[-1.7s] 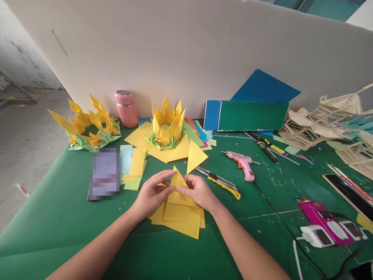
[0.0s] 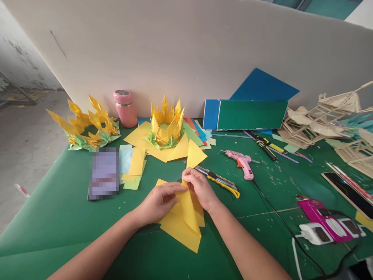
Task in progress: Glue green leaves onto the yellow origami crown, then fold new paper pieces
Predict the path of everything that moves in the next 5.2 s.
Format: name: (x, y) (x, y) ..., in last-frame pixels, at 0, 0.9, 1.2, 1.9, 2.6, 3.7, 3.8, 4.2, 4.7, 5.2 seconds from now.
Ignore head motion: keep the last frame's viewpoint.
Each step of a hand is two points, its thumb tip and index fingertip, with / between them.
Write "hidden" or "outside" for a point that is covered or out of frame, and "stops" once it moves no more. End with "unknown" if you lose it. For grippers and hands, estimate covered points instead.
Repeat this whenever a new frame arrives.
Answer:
yellow paper sheet folded into a triangle: (188, 204) (182, 194) (182, 194) (173, 185) (172, 169) (167, 198) (167, 199) (166, 201) (168, 193) (168, 193)
left hand: (175, 197)/(189, 191) (176, 191)/(183, 178) (176, 192)/(184, 178) (163, 177)/(165, 162) (155, 168)/(147, 154) (168, 179)/(164, 170) (168, 181)/(164, 174) (169, 180)/(173, 181) (168, 190)/(165, 190) (164, 179)/(164, 192)
right hand: (184, 177)/(186, 181) (178, 178)/(180, 185) (179, 178)/(181, 185) (181, 183)/(188, 189) (196, 177)/(185, 168) (187, 199)/(171, 203) (187, 200)/(172, 205) (177, 208)/(173, 209) (178, 198)/(178, 203) (176, 194)/(181, 197)

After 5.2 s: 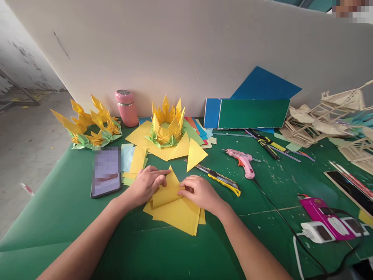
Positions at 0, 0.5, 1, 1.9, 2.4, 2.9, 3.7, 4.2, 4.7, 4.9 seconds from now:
yellow paper sheet folded into a triangle: (169, 191) (171, 188) (172, 187) (173, 186) (174, 186) (172, 188) (172, 188) (173, 187) (174, 179) (174, 176)
left hand: (165, 177)/(165, 190) (164, 193)/(166, 191) (164, 190)/(172, 188) (167, 193)/(175, 191) (166, 189)/(175, 190) (168, 187)/(175, 189) (163, 191)/(176, 190) (164, 190)/(175, 189) (166, 190)/(176, 191) (167, 189)/(176, 190)
right hand: (177, 192)/(182, 195) (174, 189)/(183, 191) (175, 188)/(183, 190) (176, 185)/(184, 189) (176, 190)/(180, 191) (177, 200)/(172, 194) (182, 199)/(174, 195) (184, 199)/(179, 197) (165, 211)/(162, 206) (157, 215)/(155, 212)

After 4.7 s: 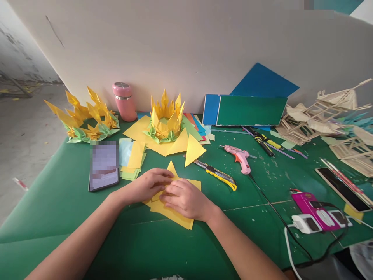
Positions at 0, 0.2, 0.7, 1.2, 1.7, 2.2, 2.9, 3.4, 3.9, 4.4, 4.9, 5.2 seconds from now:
yellow paper sheet folded into a triangle: (171, 174) (172, 171) (173, 183) stops
yellow and black utility knife: (216, 173) (216, 173) (216, 173) (214, 171) (202, 174) (202, 182) (201, 182) (197, 184) (193, 187) (187, 188) (183, 191) (181, 191)
right hand: (163, 204)/(160, 200) (154, 209)/(152, 205) (189, 185)/(193, 195) (209, 169)/(206, 163) (207, 176)/(196, 170) (203, 183)/(190, 179) (198, 184)/(189, 181) (195, 186)/(187, 184) (192, 188)/(183, 186) (188, 191)/(180, 188) (185, 192)/(176, 190) (184, 193)/(176, 190)

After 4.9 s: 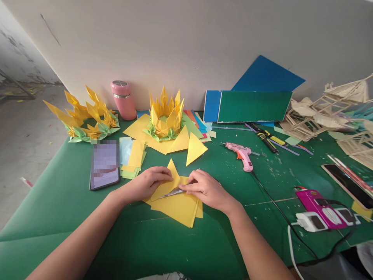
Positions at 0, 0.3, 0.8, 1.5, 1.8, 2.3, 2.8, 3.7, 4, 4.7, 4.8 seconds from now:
yellow paper sheet folded into a triangle: (173, 180) (173, 180) (173, 180) (174, 179) (177, 176) (179, 170) (202, 142) (207, 141) stops
yellow paper offcut strip: hidden hidden hidden hidden hidden (167, 161) (140, 146) (134, 158) stops
yellow and black utility knife: (183, 189) (181, 189) (176, 194) (202, 171) (211, 175) stops
yellow paper sheet: (175, 205) (175, 205) (175, 205) (175, 205) (175, 205) (175, 205) (175, 205) (175, 196) (176, 194) (174, 197) (174, 197)
left hand: (163, 178)/(174, 182) (163, 178)/(174, 182) (163, 178)/(173, 183) (165, 189)/(175, 178) (164, 177)/(171, 175) (161, 166)/(154, 160) (139, 156)/(148, 151) (168, 180)/(167, 169) (162, 171)/(166, 165) (167, 167)/(164, 162) (170, 169)/(165, 162)
right hand: (185, 191)/(177, 188) (185, 191)/(176, 189) (181, 194)/(172, 191) (203, 173)/(195, 168) (192, 178)/(184, 162) (193, 180)/(192, 172) (211, 161)/(206, 153) (199, 184)/(187, 173) (199, 176)/(202, 167) (187, 186)/(187, 168) (186, 186)/(184, 173)

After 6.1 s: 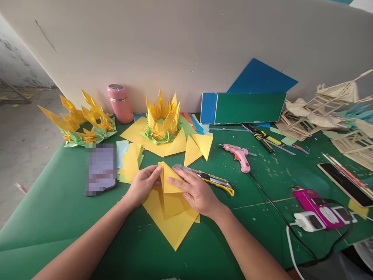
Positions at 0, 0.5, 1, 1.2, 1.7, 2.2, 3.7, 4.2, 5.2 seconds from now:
yellow paper sheet: (174, 191) (178, 193) (179, 193) (179, 193) (181, 192) (181, 194) (183, 198) (183, 204) (182, 194)
left hand: (167, 167)/(168, 174) (175, 177)/(173, 170) (176, 179)/(169, 173) (176, 181)/(169, 177) (176, 184)/(166, 176) (177, 185)/(165, 179) (176, 190)/(183, 184) (176, 195)/(186, 187) (174, 190)/(182, 171)
right hand: (183, 187)/(165, 179) (183, 182)/(176, 183) (177, 184)/(173, 179) (177, 184)/(173, 177) (177, 177)/(174, 177) (178, 175)/(183, 180) (180, 172)/(185, 177) (183, 172)/(185, 174) (178, 174)/(182, 179)

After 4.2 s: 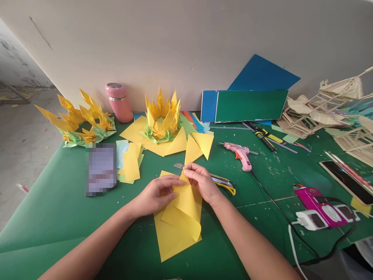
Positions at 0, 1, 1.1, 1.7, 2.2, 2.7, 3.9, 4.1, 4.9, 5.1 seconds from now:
yellow paper sheet: (184, 204) (182, 194) (182, 194) (171, 174) (178, 169) (169, 188) (167, 185) (168, 185) stops
left hand: (176, 195)/(187, 186) (174, 190)/(182, 171) (174, 189)/(180, 169) (158, 167)/(154, 148) (162, 168)/(162, 158) (166, 172)/(160, 166) (163, 175)/(163, 186) (168, 186)/(165, 185) (166, 187)/(170, 185) (165, 187)/(170, 185)
right hand: (184, 171)/(185, 174) (178, 174)/(182, 179) (178, 174)/(183, 179) (188, 170)/(192, 174) (179, 177)/(178, 171) (184, 190)/(171, 195) (174, 184)/(180, 188) (173, 184)/(181, 187) (175, 185)/(179, 183) (179, 184)/(180, 186)

